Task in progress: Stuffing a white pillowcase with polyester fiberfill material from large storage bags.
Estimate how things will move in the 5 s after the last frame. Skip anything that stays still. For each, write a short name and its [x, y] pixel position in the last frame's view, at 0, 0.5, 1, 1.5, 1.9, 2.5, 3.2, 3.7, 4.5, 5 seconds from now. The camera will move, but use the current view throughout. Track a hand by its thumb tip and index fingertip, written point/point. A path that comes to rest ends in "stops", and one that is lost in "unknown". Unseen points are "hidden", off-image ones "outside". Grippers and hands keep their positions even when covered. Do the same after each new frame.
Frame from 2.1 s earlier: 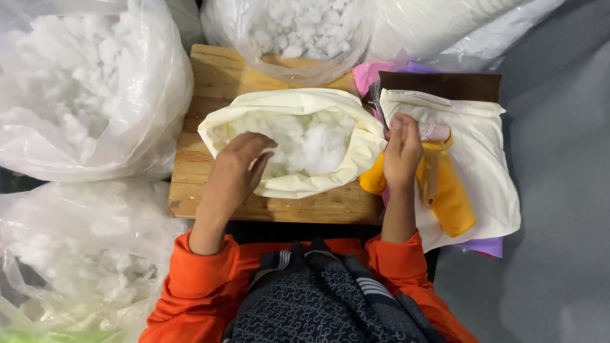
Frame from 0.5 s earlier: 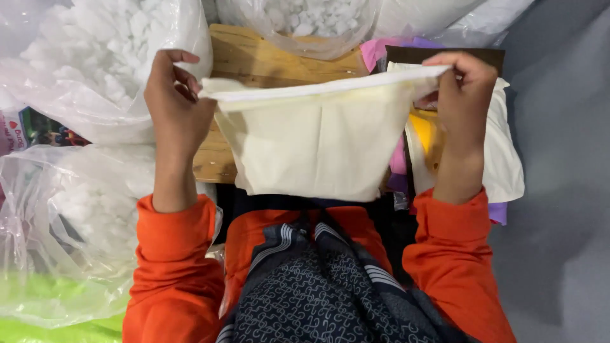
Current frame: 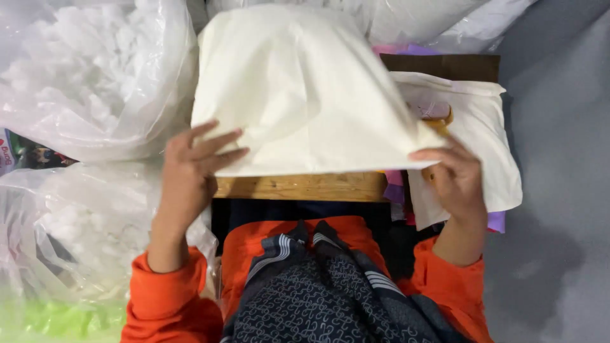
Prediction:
cream fabric pillowcase: [297, 97] [292, 138] [289, 130] [288, 125] [285, 114] [292, 129] [288, 127] [288, 129] [293, 130] [377, 56]
left hand: [207, 158]/[246, 153] [295, 168]/[304, 162] [294, 174]/[301, 156] [291, 173]/[293, 159] [302, 137]/[301, 119] [290, 99]/[273, 76] [283, 96]/[269, 73] [280, 105]/[276, 83] [268, 180]/[227, 121] [335, 174]/[326, 127]
right hand: [433, 158]/[415, 157] [378, 199]/[366, 205] [275, 111]/[277, 79] [247, 118]/[240, 94] [301, 93]/[300, 67] [305, 96]/[305, 77] [325, 81]/[330, 60] [293, 102]/[289, 84] [347, 165]/[362, 155] [442, 52]/[418, 8]

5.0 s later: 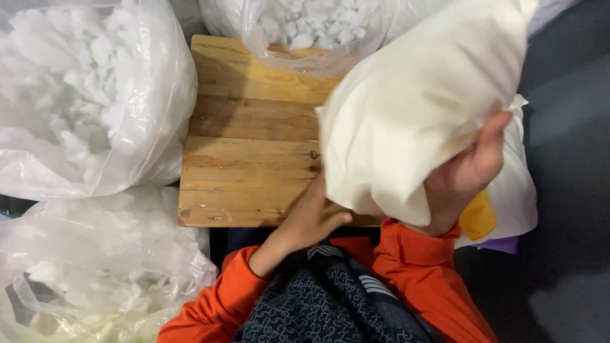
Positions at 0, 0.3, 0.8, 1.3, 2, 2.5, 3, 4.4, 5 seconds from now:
cream fabric pillowcase: [419, 105] [310, 143] [301, 162] [302, 161] [303, 164] [306, 156] [299, 151] [360, 167] [316, 141]
left hand: [354, 218]/[344, 162] [329, 266]/[325, 239] [315, 140]/[310, 106] [302, 134]/[293, 106] [283, 128]/[267, 102] [287, 152]/[279, 123] [268, 213]/[275, 210] [184, 183]/[161, 94] [214, 160]/[220, 98]
right hand: [510, 117]/[476, 49] [258, 193]/[255, 179] [320, 133]/[324, 104] [322, 124]/[323, 103] [344, 118]/[351, 96] [365, 152]/[365, 145] [348, 233]/[346, 227] [483, 263]/[492, 173] [408, 169]/[396, 142]

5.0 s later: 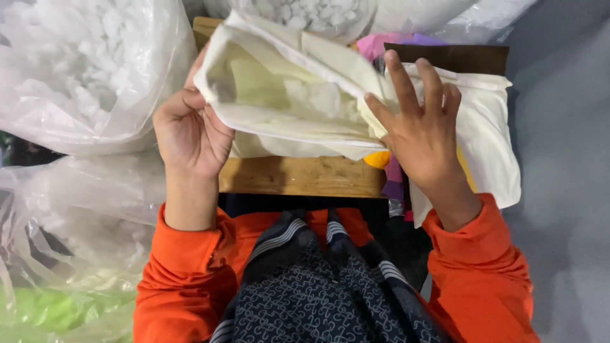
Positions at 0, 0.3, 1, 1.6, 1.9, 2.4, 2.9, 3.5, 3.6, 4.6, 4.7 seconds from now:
cream fabric pillowcase: [297, 93] [308, 108] [311, 94] [305, 115] [306, 112] [300, 120] [298, 138] [304, 123] [298, 115] [304, 103] [308, 102]
left hand: [206, 100]/[212, 47] [226, 124]/[223, 49] [201, 81]/[178, 34] [243, 100]/[219, 66] [216, 106]/[217, 84] [200, 107]/[219, 87] [236, 124]/[250, 139] [194, 111]/[227, 96] [185, 103]/[216, 89] [265, 105]/[211, 67] [235, 94]/[216, 65]
right hand: [385, 130]/[371, 99] [423, 112]/[410, 118] [454, 90]/[452, 64] [405, 96]/[372, 85] [413, 102]/[390, 94] [379, 118]/[406, 95] [366, 106]/[362, 110] [405, 99]/[395, 89] [426, 89]/[413, 81] [387, 85]/[381, 75] [378, 87]/[382, 77]

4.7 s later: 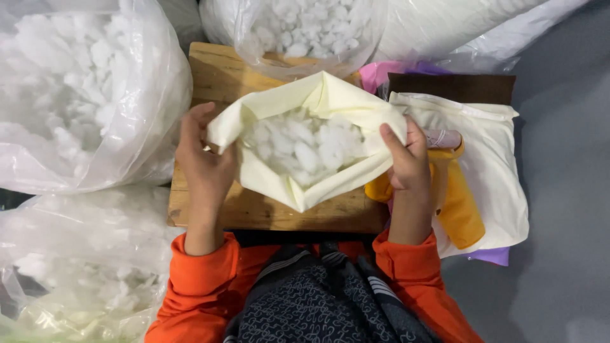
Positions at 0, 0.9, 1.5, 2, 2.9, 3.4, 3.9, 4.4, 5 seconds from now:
cream fabric pillowcase: [307, 140] [294, 127] [290, 141] [284, 131] [299, 130] [297, 125] stops
clump of white fiberfill: hidden hidden hidden hidden hidden hidden hidden [303, 11] outside
left hand: [229, 134]/[208, 105] [260, 131]/[263, 99] [263, 153]/[269, 138] [253, 151]/[257, 99] [283, 156]/[286, 128] [289, 150]/[293, 126] [268, 27]/outside [258, 48]/outside [309, 49]/outside
right hand: [382, 125]/[386, 114] [314, 132]/[318, 136] [306, 154]/[296, 133] [305, 158]/[296, 151] [301, 156]/[292, 141] [309, 157]/[301, 143] [313, 12]/outside [298, 51]/[293, 33] outside

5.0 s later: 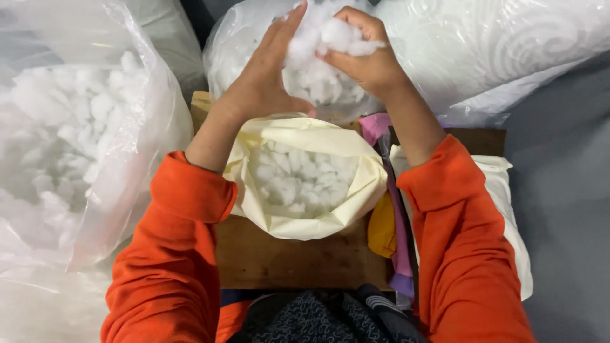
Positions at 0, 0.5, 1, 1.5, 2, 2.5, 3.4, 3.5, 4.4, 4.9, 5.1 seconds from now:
cream fabric pillowcase: [305, 177] [305, 177] [305, 177] [305, 177] [305, 177] [305, 177] [305, 177] [305, 177] [305, 177] [307, 194] [303, 193]
clump of white fiberfill: [329, 40] [298, 177] [315, 193] [334, 185] [307, 201] [333, 177] [290, 188] [290, 188] [290, 182] hidden hidden
left hand: [319, 118]/[301, 9] [285, 188]/[298, 156] [333, 243]/[317, 150] [275, 192]/[274, 164] [290, 198]/[290, 199] [230, 189]/[226, 179] [225, 196]/[234, 188] [199, 181]/[210, 154] [279, 187]/[280, 180] [296, 202]/[306, 187] [287, 197]/[282, 175]
right hand: [314, 50]/[331, 40] [312, 186]/[310, 170] [322, 181]/[314, 153] [388, 165]/[382, 160] [315, 198]/[321, 200] [397, 156]/[438, 132] [327, 203]/[319, 189] [301, 207]/[291, 193] [308, 189]/[302, 179] [311, 210]/[308, 191] [377, 180]/[375, 175]

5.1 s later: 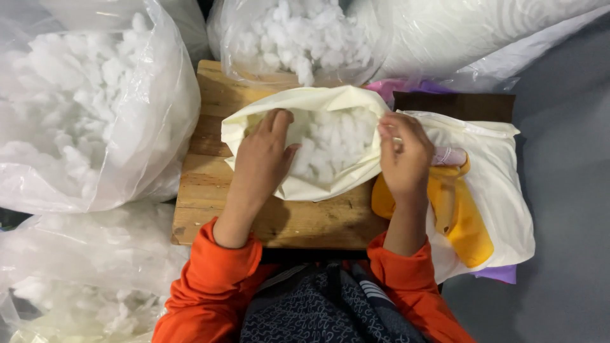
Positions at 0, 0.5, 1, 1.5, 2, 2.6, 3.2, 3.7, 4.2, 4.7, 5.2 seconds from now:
cream fabric pillowcase: [310, 142] [320, 142] [318, 137] [331, 160] [322, 159] [318, 136] [319, 157] [316, 147] stops
clump of white fiberfill: hidden hidden hidden hidden hidden hidden hidden hidden [310, 22] [321, 10] [354, 75]
left hand: [294, 149]/[289, 125] [304, 158]/[307, 151] [262, 151]/[217, 127] [260, 171]/[227, 134] [263, 180]/[241, 133] [301, 148]/[313, 137] [301, 199]/[308, 121] [304, 160]/[308, 127] [289, 135]/[290, 113] [293, 190]/[297, 150] [317, 183]/[266, 87]
right hand: [382, 127]/[380, 122] [368, 148]/[364, 139] [394, 134]/[404, 116] [419, 153]/[426, 138] [397, 149]/[420, 128] [336, 158]/[330, 135] [319, 169]/[313, 144] [338, 182]/[324, 153] [333, 79]/[284, 34] [353, 32]/[329, 6] [361, 103]/[371, 71]

